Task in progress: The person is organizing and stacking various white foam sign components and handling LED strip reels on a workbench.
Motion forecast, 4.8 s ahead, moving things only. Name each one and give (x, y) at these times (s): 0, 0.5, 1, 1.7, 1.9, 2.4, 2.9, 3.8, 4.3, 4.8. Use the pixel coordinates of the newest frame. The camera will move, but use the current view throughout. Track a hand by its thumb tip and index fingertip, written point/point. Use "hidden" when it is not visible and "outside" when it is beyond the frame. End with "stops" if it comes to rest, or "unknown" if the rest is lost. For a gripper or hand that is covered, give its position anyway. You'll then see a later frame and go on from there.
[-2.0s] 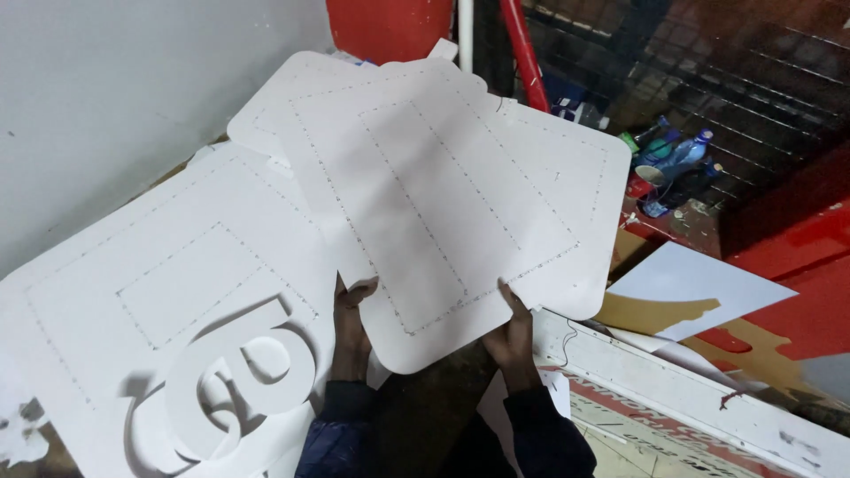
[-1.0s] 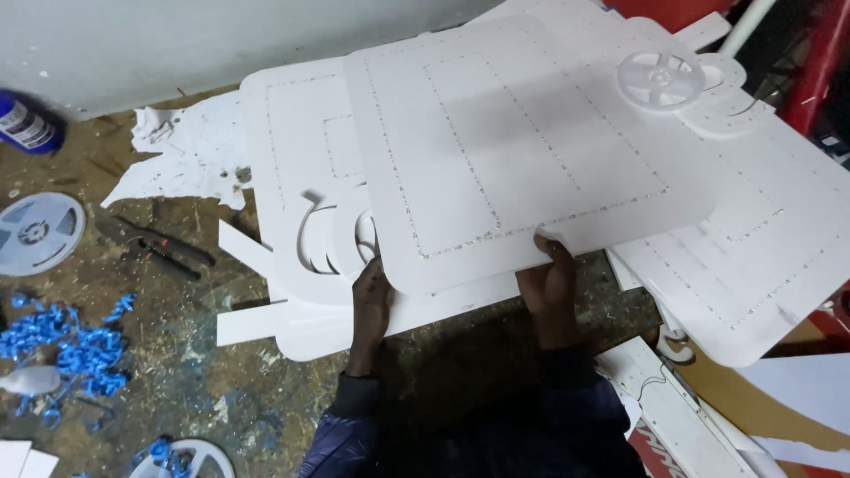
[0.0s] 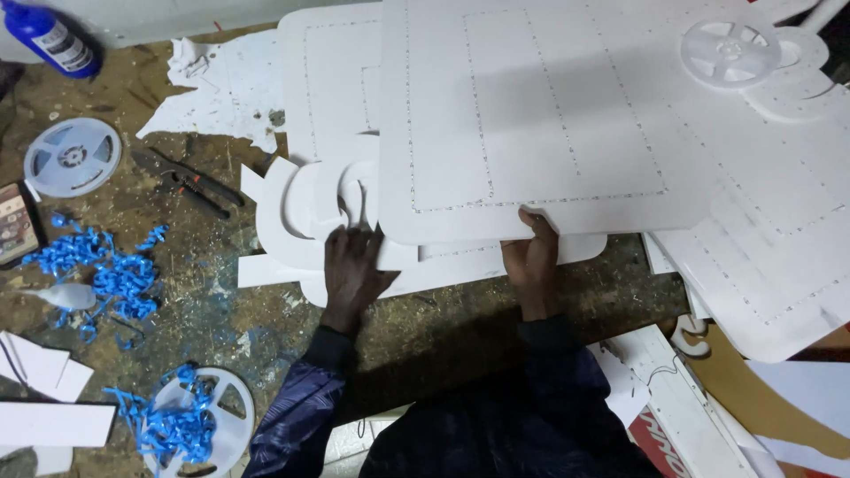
large white foam panel with LED spiral: (531, 100) (526, 120) (468, 148) (465, 145) (464, 143) (433, 132) (435, 130) (428, 137) (439, 133) (445, 126)
pile of white foam letters: (319, 219) (286, 212) (255, 241) (243, 230) (221, 203) (237, 199) stops
left hand: (397, 273)/(383, 228) (342, 269)/(322, 221) (335, 288)/(289, 240) (347, 291)/(314, 280) (320, 271)/(281, 259) (321, 281)/(319, 260) (328, 271)/(330, 255) (345, 265)/(320, 258) (350, 269)/(337, 260) (358, 259)/(344, 252)
right hand: (525, 213)/(526, 196) (534, 252)/(534, 236) (501, 272)/(496, 262) (499, 278)/(494, 275) (497, 272)/(482, 263) (465, 261)/(464, 254) (587, 203)/(603, 195) (565, 208)/(572, 206) (581, 204)/(585, 202) (579, 209)/(588, 198)

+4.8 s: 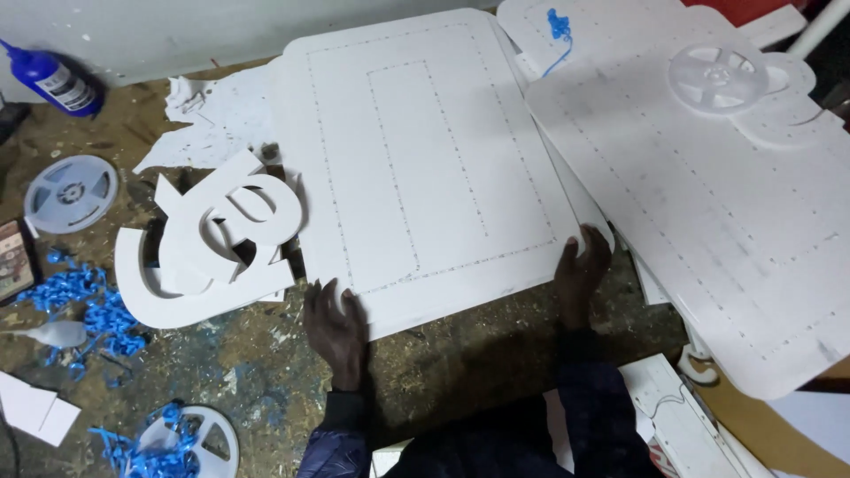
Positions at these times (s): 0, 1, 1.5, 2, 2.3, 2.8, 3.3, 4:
smudged white foam LED panel: (711, 206) (711, 206) (729, 171) (685, 152) (625, 167) (587, 119) (438, 157) (428, 165)
left hand: (350, 289)/(336, 282) (626, 273)/(623, 260) (664, 197)/(654, 225) (642, 151)/(620, 153) (546, 142)/(526, 108) (518, 228)/(500, 166) (365, 257)/(350, 221) (338, 264)/(315, 243)
right hand: (573, 236)/(582, 225) (688, 291)/(664, 281) (637, 255)/(635, 233) (697, 334)/(698, 303) (677, 302)/(664, 292) (604, 272)/(598, 252) (481, 265)/(478, 250) (435, 320)/(422, 326)

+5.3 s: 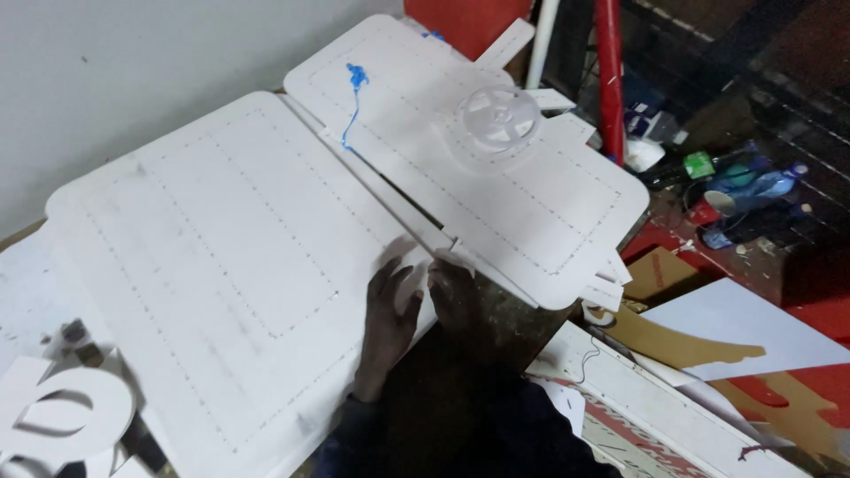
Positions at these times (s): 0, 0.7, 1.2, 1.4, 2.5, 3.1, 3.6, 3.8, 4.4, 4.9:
white foam letter e with LEDs: (475, 139) (476, 134) (508, 162) (474, 209) (303, 357) (65, 466) stops
empty white plastic reel: (499, 118) (499, 118) (499, 118) (499, 118) (499, 118) (499, 118) (499, 118) (499, 118) (410, 260) (353, 340)
left hand: (418, 290)/(409, 267) (474, 213)/(465, 207) (481, 208)/(481, 190) (487, 232)/(473, 218) (307, 418)/(314, 405) (242, 457)/(242, 447) (434, 327)/(439, 324) (467, 331)/(471, 325) (399, 336)/(381, 312) (299, 464)/outside
right hand: (427, 279)/(430, 274) (467, 180)/(478, 151) (523, 227)/(515, 184) (498, 275)/(492, 235) (375, 388)/(350, 363) (227, 448)/(183, 416) (482, 250)/(493, 223) (512, 221)/(524, 194) (465, 278)/(451, 264) (398, 368)/(394, 341)

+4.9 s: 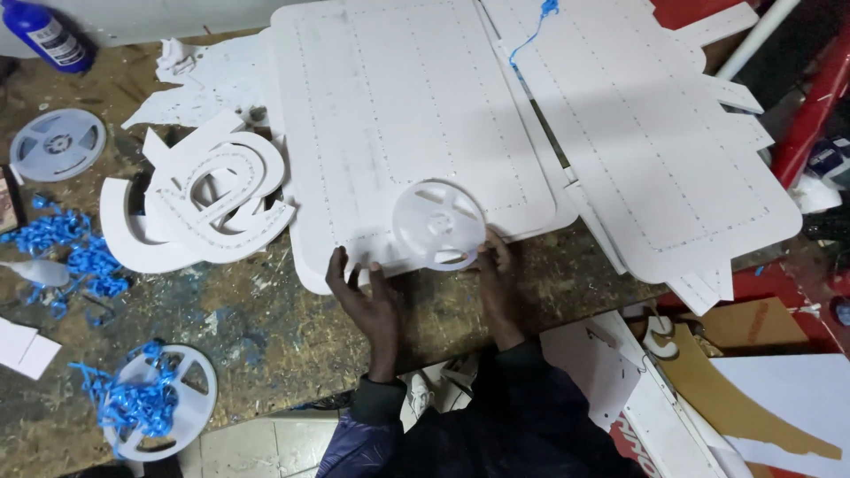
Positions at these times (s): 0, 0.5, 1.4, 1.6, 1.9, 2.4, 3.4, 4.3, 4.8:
narrow white foam LED panel: (631, 119) (631, 119) (609, 110) (604, 125) (632, 106) (641, 85) (432, 151) (415, 132) (415, 132)
bunch of small white foam pieces: (701, 285) (701, 285) (701, 285) (701, 285) (701, 285) (701, 285) (701, 285) (701, 285) (656, 213)
left hand: (380, 265)/(340, 250) (482, 270)/(483, 265) (603, 201)/(572, 199) (585, 217)/(568, 209) (560, 222)/(566, 204) (582, 179)/(549, 173) (406, 235)/(370, 237) (471, 250)/(465, 243) (605, 199)/(594, 172)
right hand: (475, 249)/(478, 232) (502, 255)/(497, 243) (572, 251)/(583, 242) (630, 210)/(620, 224) (608, 199)/(630, 208) (631, 209)/(652, 211) (442, 290)/(451, 293) (484, 309)/(467, 316) (590, 236)/(623, 210)

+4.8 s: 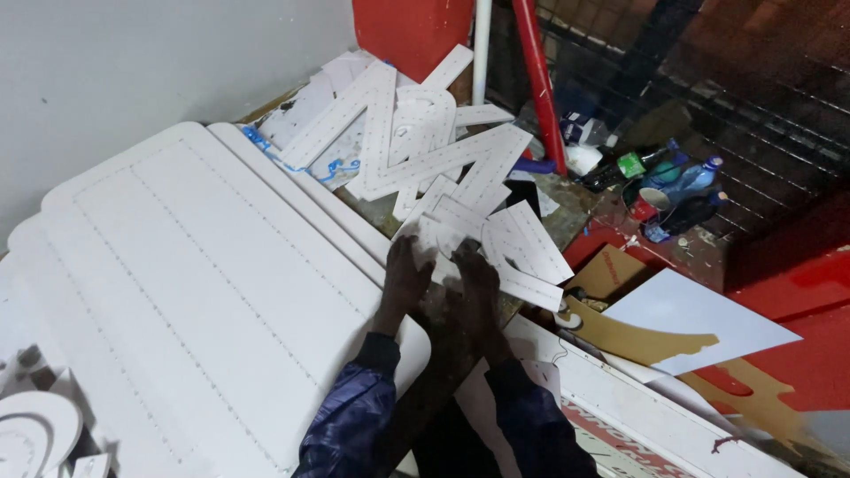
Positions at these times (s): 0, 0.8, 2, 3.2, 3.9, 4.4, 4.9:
bunch of small white foam pieces: (485, 246) (471, 242) (480, 239) (476, 262) (434, 270) (310, 292) (297, 311)
left hand: (436, 259)/(417, 239) (430, 244)/(414, 238) (486, 255)/(458, 245) (447, 249)/(427, 245) (454, 272)/(438, 254) (319, 296)/(251, 297) (334, 299)/(298, 282)
right hand: (444, 294)/(455, 260) (454, 275)/(464, 246) (471, 260)/(489, 237) (503, 271)/(529, 250) (436, 302)/(458, 260) (319, 331)/(335, 277) (395, 286)/(393, 273)

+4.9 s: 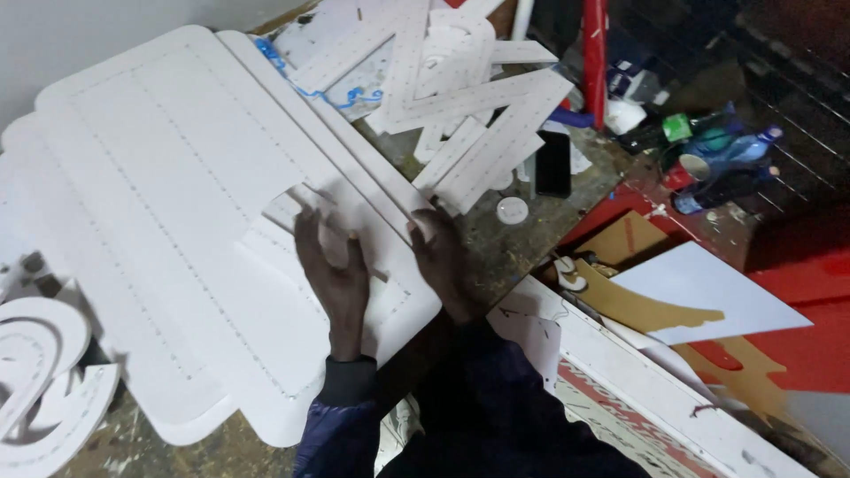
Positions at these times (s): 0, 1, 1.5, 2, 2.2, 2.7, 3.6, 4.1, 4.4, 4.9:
large white foam letter M: (432, 93) (436, 82) (417, 86) (409, 24) outside (371, 49) (202, 190) (190, 206) stops
V-shaped white foam letter: (471, 159) (471, 159) (471, 159) (471, 159) (471, 159) (471, 159) (471, 159) (471, 159) (471, 159) (499, 148)
left hand: (350, 236)/(313, 215) (486, 196)/(452, 153) (444, 201)/(429, 163) (432, 216)/(406, 166) (391, 192)/(366, 165) (354, 197)/(343, 182) (186, 290)/(154, 289) (257, 253)/(238, 238) (443, 211)/(430, 181) (463, 190)/(445, 161)
right hand: (410, 229)/(409, 216) (474, 210)/(488, 197) (455, 186)/(443, 174) (470, 165)/(493, 144) (505, 159)/(533, 131) (466, 165)/(479, 141) (327, 171)/(335, 150) (373, 200)/(375, 182) (470, 199)/(488, 186) (484, 179)/(491, 190)

